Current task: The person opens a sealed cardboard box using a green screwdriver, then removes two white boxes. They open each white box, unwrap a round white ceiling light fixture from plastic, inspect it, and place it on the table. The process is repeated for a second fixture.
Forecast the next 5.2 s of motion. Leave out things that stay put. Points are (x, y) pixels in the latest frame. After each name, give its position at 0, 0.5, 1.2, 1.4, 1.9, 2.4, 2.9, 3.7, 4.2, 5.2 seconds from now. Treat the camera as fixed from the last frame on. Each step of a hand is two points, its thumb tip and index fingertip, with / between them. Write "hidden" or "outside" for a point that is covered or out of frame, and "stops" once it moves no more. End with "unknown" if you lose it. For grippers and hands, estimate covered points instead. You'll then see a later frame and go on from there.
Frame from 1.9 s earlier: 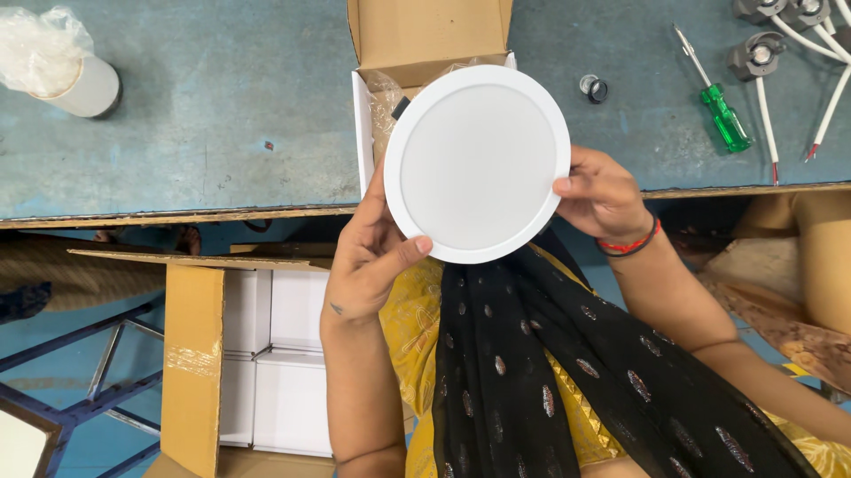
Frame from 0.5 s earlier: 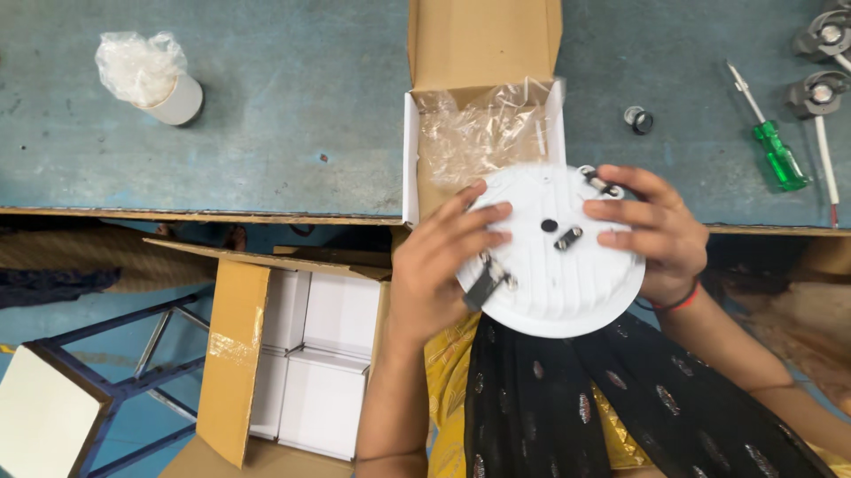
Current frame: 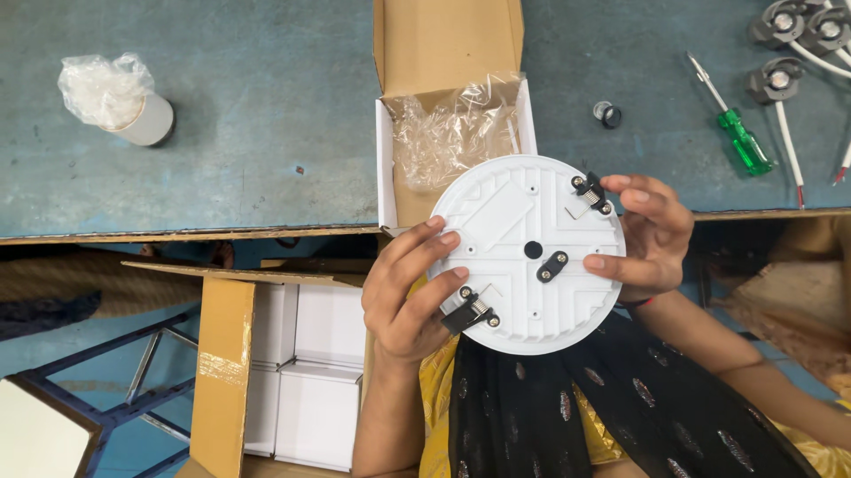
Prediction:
round white ceiling light: (527, 255) (546, 263) (521, 263) (511, 235) (491, 233) (378, 188) (321, 166) (335, 107) (317, 9) (308, 5)
left hand: (490, 280)/(458, 267) (515, 295)/(493, 248) (383, 242)/(456, 237) (446, 236)/(453, 210) (390, 212)/(439, 192) (336, 206)/(368, 173) (317, 202)/(321, 187) (315, 158)/(321, 151) (340, 51)/(349, 45) (475, 188)/(445, 150)
right hand: (559, 255)/(584, 256) (571, 254)/(578, 218) (548, 276)/(543, 230) (536, 232)/(535, 195) (597, 175)/(542, 205) (597, 138)/(565, 158) (568, 147)/(565, 148) (559, 156)/(565, 153) (551, 158)/(559, 155) outside

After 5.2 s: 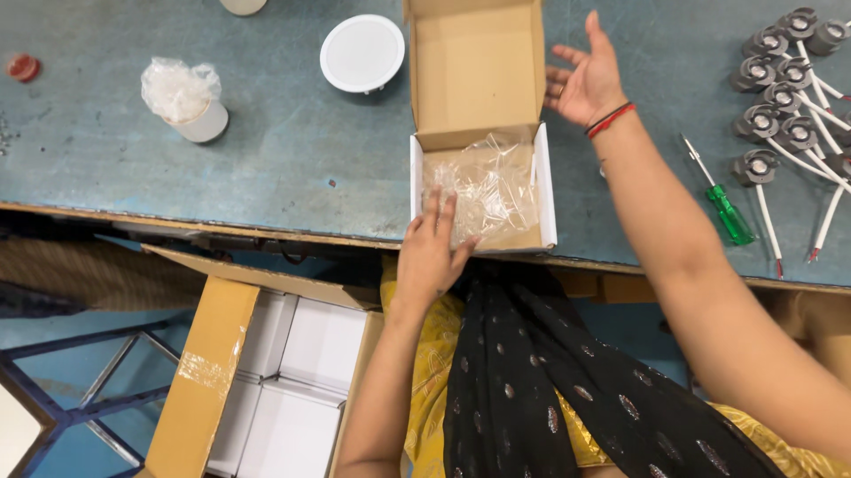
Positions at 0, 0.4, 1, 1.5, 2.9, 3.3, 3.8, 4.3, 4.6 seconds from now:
white cardboard box with hinged lid: (481, 183) (482, 169) (498, 193) (490, 221) (474, 157) (481, 161) (484, 163) (473, 171) (463, 232)
left hand: (478, 237)/(455, 199) (477, 224)/(465, 207) (451, 270)/(416, 232) (449, 304)/(427, 279) (421, 191)/(383, 109) (415, 196)/(392, 133) (433, 217)/(413, 169) (416, 215)/(401, 201) (371, 265)/(406, 244)
right hand: (595, 12)/(549, 44) (586, 123)/(617, 57) (574, 267)/(595, 214) (571, 279)/(571, 253) (559, 130)/(599, 160) (562, 128)/(597, 158) (556, 141)/(564, 113) (524, 188)/(543, 155) (536, 259)/(553, 238)

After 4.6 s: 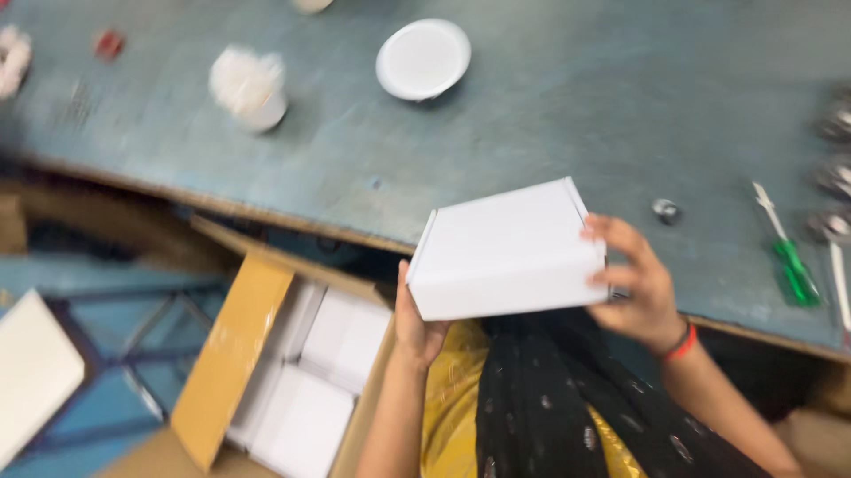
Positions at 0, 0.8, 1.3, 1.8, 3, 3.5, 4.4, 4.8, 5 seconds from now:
white cardboard box with hinged lid: (505, 252) (420, 198) (528, 177) (692, 53) (710, 59) stops
left hand: (404, 268)/(440, 251) (384, 254)/(355, 227) (459, 232)/(438, 205) (481, 249)/(478, 225) (505, 237)/(496, 213) (622, 416)/(628, 394) (365, 403)/(358, 398) (345, 401)/(318, 418) (334, 414)/(300, 447)
right hand: (575, 287)/(598, 269) (587, 240)/(592, 221) (512, 257)/(516, 224) (634, 102)/(649, 66) (551, 246)/(555, 230) (555, 242)/(559, 230) (562, 235)/(566, 229) (584, 225)/(583, 219) (574, 219)/(578, 210)

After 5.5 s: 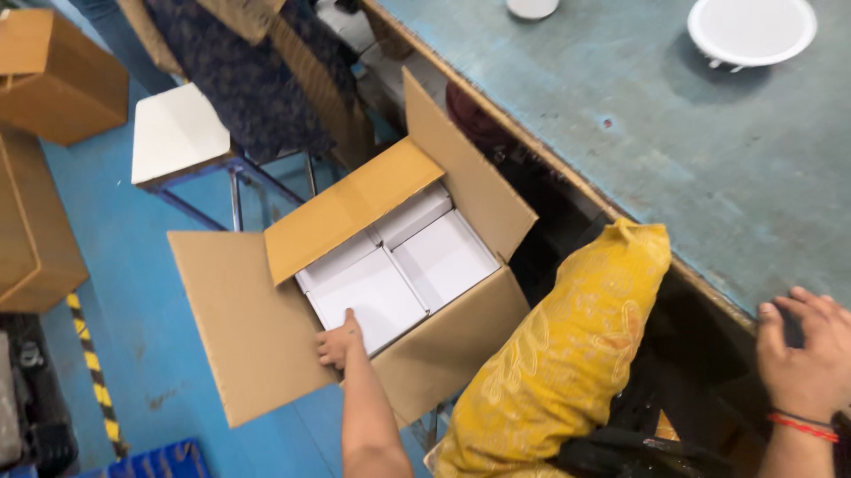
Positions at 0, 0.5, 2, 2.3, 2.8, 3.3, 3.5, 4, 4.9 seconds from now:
white cardboard box with hinged lid: (368, 300) (371, 288) outside (833, 262) outside outside outside outside outside
left hand: (349, 308)/(317, 340) (350, 298)/(317, 292) (671, 216)/(669, 217) (592, 206)/(591, 188) (687, 283)/(699, 204) (681, 330)/(754, 272) (687, 322)/(738, 252) (713, 285)/(780, 249) outside
right hand: (777, 324)/(783, 320) (761, 314)/(770, 317) (829, 333)/outside (832, 327)/(846, 305) (827, 345)/outside (751, 345)/(802, 306) (757, 353)/(842, 312) (839, 366)/outside (827, 352)/outside

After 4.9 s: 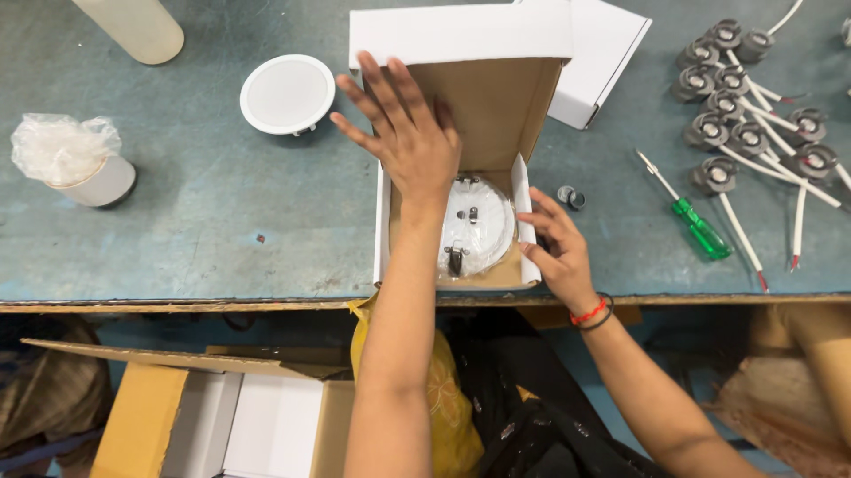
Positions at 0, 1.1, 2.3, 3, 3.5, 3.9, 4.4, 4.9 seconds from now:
white cardboard box with hinged lid: (455, 212) (450, 207) (454, 206) (454, 205) (450, 203) (439, 184) stops
round white ceiling light: (468, 227) (468, 227) (464, 216) (453, 217) (451, 205) (445, 190) (447, 189) (452, 185)
clear plastic wrap: (468, 224) (468, 224) (461, 213) (450, 214) (447, 200) (442, 186) (445, 185) (449, 181)
left hand: (441, 86)/(388, 46) (457, 164)/(423, 125) (494, 195)/(480, 168) (489, 252)/(487, 188) (501, 226)/(515, 197) (473, 238)/(458, 149) (469, 227)/(458, 140) (471, 212)/(454, 127)
right hand: (528, 247)/(521, 222) (543, 187)/(528, 171) (508, 144)/(503, 141) (508, 143)/(503, 142) (509, 142)/(505, 139) (509, 147)/(505, 141) stops

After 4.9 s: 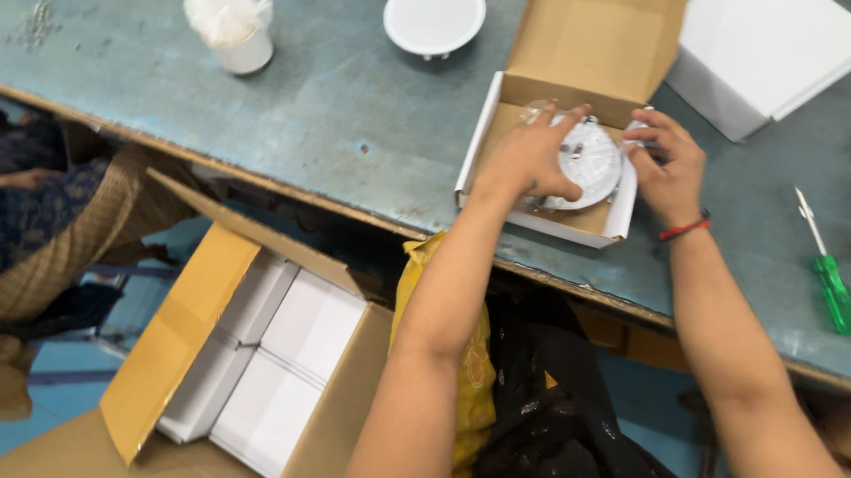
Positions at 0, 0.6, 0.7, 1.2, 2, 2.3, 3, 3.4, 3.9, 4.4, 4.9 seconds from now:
white cardboard box with hinged lid: (552, 155) (558, 150) (559, 150) (577, 151) stops
round white ceiling light: (570, 161) (553, 166) (553, 167) (551, 167) (560, 154) (561, 167) (596, 157) (572, 171) (560, 177) (564, 175) (546, 183)
clear plastic wrap: (568, 155) (553, 160) (552, 161) (551, 161) (563, 150) (560, 156) (596, 144) (578, 125) (536, 128) (557, 111) (542, 122)
left hand: (569, 197)/(587, 102) (553, 215)/(570, 123) (550, 211)/(567, 123) (539, 231)/(553, 138) (558, 182)/(549, 131) (572, 160)/(556, 126) (615, 155)/(602, 126) (585, 90)/(578, 109) (490, 66)/(497, 93) (556, 126)/(546, 93) (535, 59)/(509, 87)
right hand: (633, 145)/(630, 135) (615, 156)/(613, 143) (616, 157)/(613, 145) (582, 170)/(592, 156) (567, 195)/(575, 155) (583, 188)/(592, 146) (617, 164)/(627, 136) (596, 167)/(615, 138) (583, 177)/(603, 152) (594, 168)/(610, 141) (570, 192)/(584, 159)

